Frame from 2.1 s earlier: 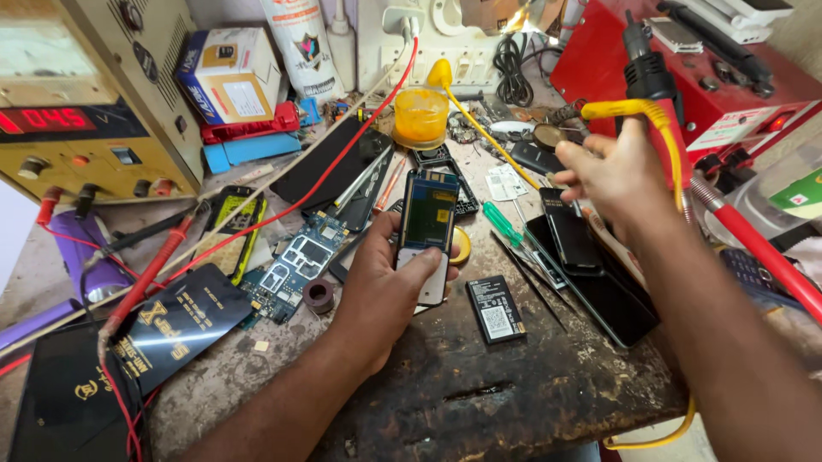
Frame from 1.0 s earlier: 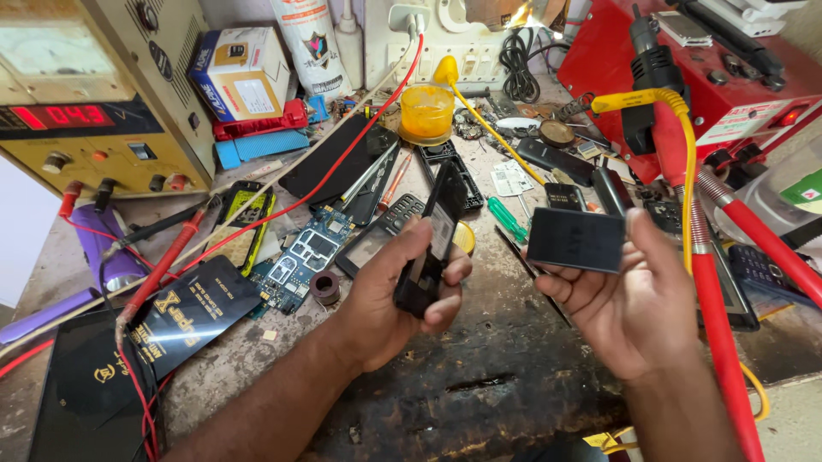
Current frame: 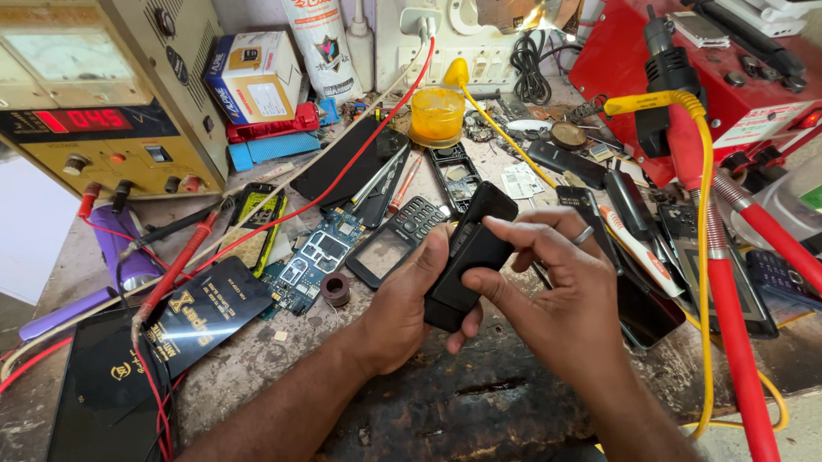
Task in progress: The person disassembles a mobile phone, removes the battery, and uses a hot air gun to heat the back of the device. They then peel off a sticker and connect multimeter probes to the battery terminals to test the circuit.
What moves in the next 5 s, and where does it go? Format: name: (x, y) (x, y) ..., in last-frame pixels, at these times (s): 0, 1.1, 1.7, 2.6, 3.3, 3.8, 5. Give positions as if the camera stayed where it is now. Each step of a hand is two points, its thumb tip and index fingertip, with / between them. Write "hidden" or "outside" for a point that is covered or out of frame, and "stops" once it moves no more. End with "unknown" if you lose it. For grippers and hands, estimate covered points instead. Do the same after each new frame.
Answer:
opened keypad phone body: (469, 255) (426, 227) (463, 261) (484, 287) (490, 296) (473, 312) (498, 303)
small white-backed LCD screen: hidden (438, 305) (551, 293) (551, 292) (545, 279) (486, 281) (464, 302)
left hand: (429, 232)/(481, 250) (435, 230)/(419, 177) (467, 274)/(462, 197) (491, 299)/(500, 246) (472, 311)/(493, 259) (480, 323)/(500, 274) (473, 318)/(473, 308)
right hand: (470, 278)/(491, 219) (444, 317)/(443, 269) (565, 298)/(569, 261) (554, 303)/(558, 267) (553, 293)/(571, 235) (496, 267)/(477, 218) (504, 334)/(517, 301)

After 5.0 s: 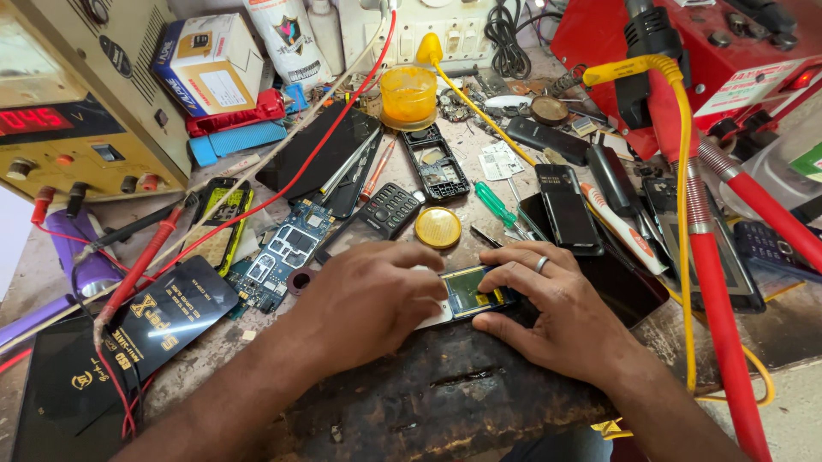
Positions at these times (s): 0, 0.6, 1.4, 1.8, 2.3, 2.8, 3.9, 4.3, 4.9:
left hand: (441, 311)/(442, 300) (447, 327)/(457, 307) (435, 334)/(459, 307) (437, 334)/(458, 311) (438, 328)/(458, 305) (442, 326)/(457, 307) (441, 329)/(459, 309) (443, 327)/(459, 312) (440, 333)/(459, 316)
right hand: (477, 325)/(488, 290) (478, 323)/(489, 288) (477, 322)/(488, 287) (476, 321)/(488, 286) (476, 322)/(487, 287) (476, 322)/(487, 287) (477, 322)/(487, 287) (480, 303)/(486, 282) (463, 311)/(460, 266)

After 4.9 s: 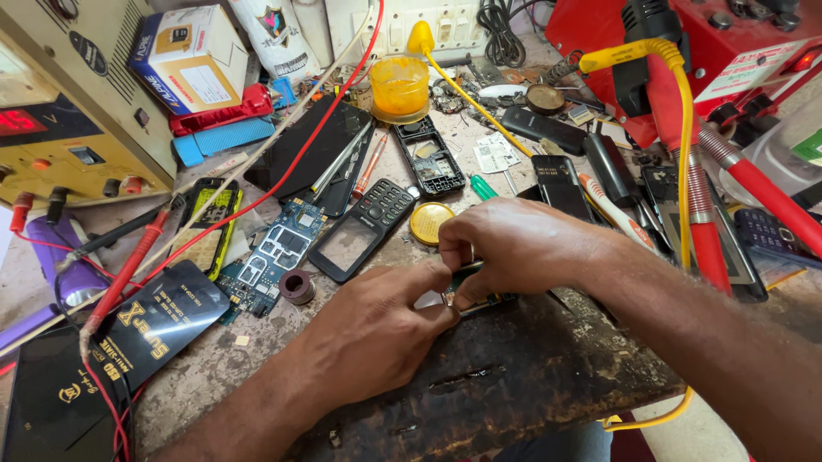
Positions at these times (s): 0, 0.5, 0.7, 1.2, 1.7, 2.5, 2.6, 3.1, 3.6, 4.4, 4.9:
small white-backed LCD screen: hidden hidden hidden (427, 308) (438, 272) (455, 216) (455, 217) (450, 223) (455, 228) (458, 236) (459, 238)
left hand: (436, 333)/(455, 316) (434, 337)/(451, 321) (443, 337)/(447, 303) (442, 336)/(430, 265) (440, 311)/(440, 286) (439, 271)/(444, 263) (437, 272)/(442, 264) (434, 276)/(440, 265) (440, 281)/(451, 267) (440, 289)/(457, 275) (442, 292)/(458, 275)
right hand: (460, 309)/(456, 263) (466, 311)/(457, 265) (465, 309)/(454, 267) (464, 312)/(450, 265) (463, 313)/(451, 279) (454, 267)/(441, 250) (454, 269)/(441, 252) (454, 274)/(440, 255) (458, 278)/(443, 258) (459, 285)/(446, 267) (461, 288)/(451, 275)

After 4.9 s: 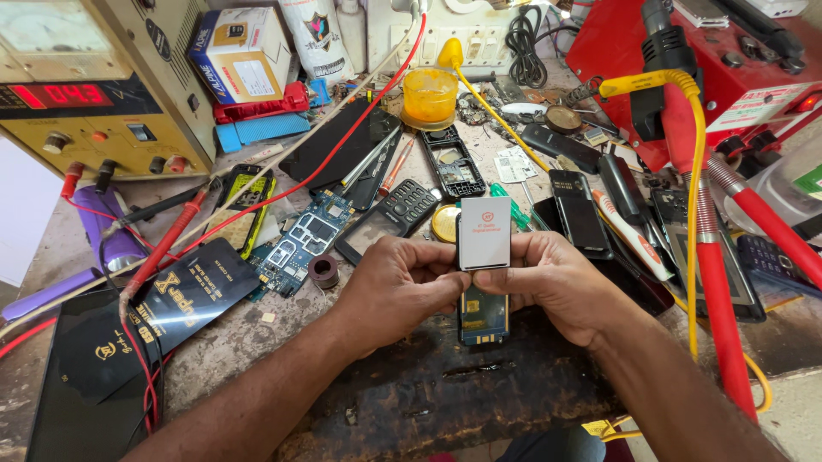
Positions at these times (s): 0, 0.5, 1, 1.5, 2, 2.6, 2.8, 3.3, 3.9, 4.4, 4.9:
left hand: (465, 279)/(480, 267) (459, 272)/(473, 263) (461, 275)/(474, 267) (461, 278)/(473, 273) (460, 276)/(472, 273) (459, 273)/(467, 270) (460, 274)/(470, 271) (460, 277)/(468, 273) (457, 273)/(466, 268) (464, 279)/(470, 268) (450, 281)/(473, 249)
right hand: (482, 279)/(472, 268) (492, 268)/(470, 267) (486, 273)/(472, 272) (486, 273)/(472, 271) (484, 273)/(471, 273) (484, 270)/(470, 274) (485, 271)/(472, 275) (486, 273)/(472, 276) (492, 265)/(472, 271) (474, 285)/(464, 272) (475, 277)/(465, 256)

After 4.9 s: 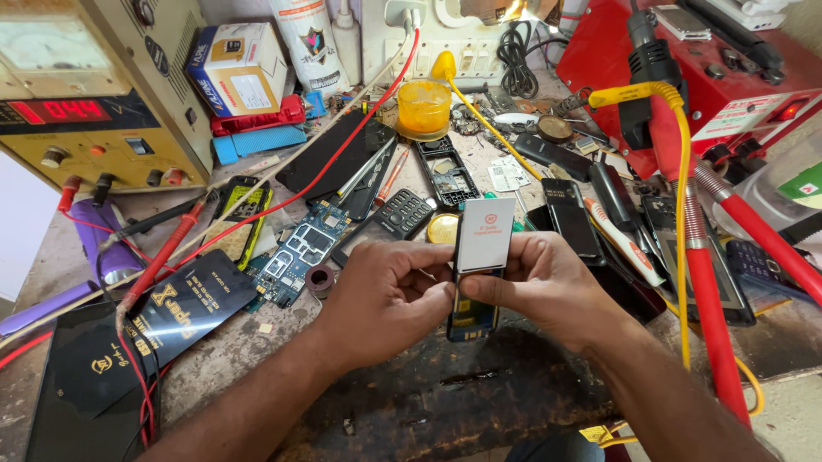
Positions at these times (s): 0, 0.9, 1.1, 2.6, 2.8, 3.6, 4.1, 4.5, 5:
opened keypad phone body: (475, 295) (474, 267) (491, 235) (476, 206) (477, 210) stops
small white-backed LCD screen: (487, 234) (500, 251) (504, 269) (475, 235) (475, 238) stops
left hand: (447, 292)/(470, 260) (425, 292)/(470, 232) (419, 263)/(458, 204) (453, 203)/(463, 176) (454, 205)/(464, 181) (456, 206)/(464, 183) stops
right hand: (471, 287)/(462, 266) (468, 282)/(472, 258) (482, 257)/(484, 226) (465, 223)/(463, 205) (464, 225)/(463, 207) (467, 225)/(465, 210) stops

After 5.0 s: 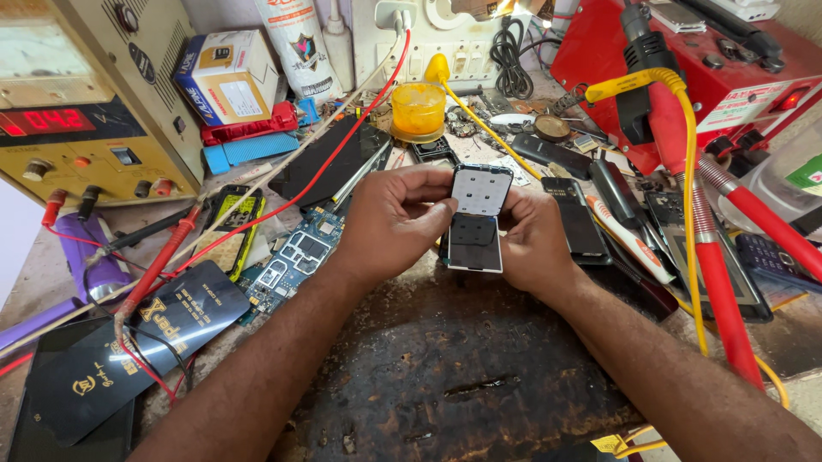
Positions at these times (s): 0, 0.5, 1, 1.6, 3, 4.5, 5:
left hand: (453, 206)/(464, 184) (453, 206)/(464, 185) (454, 206)/(465, 185) (454, 206)/(465, 186) (454, 207)/(461, 133) (451, 205)/(478, 155) (451, 204)/(478, 155)

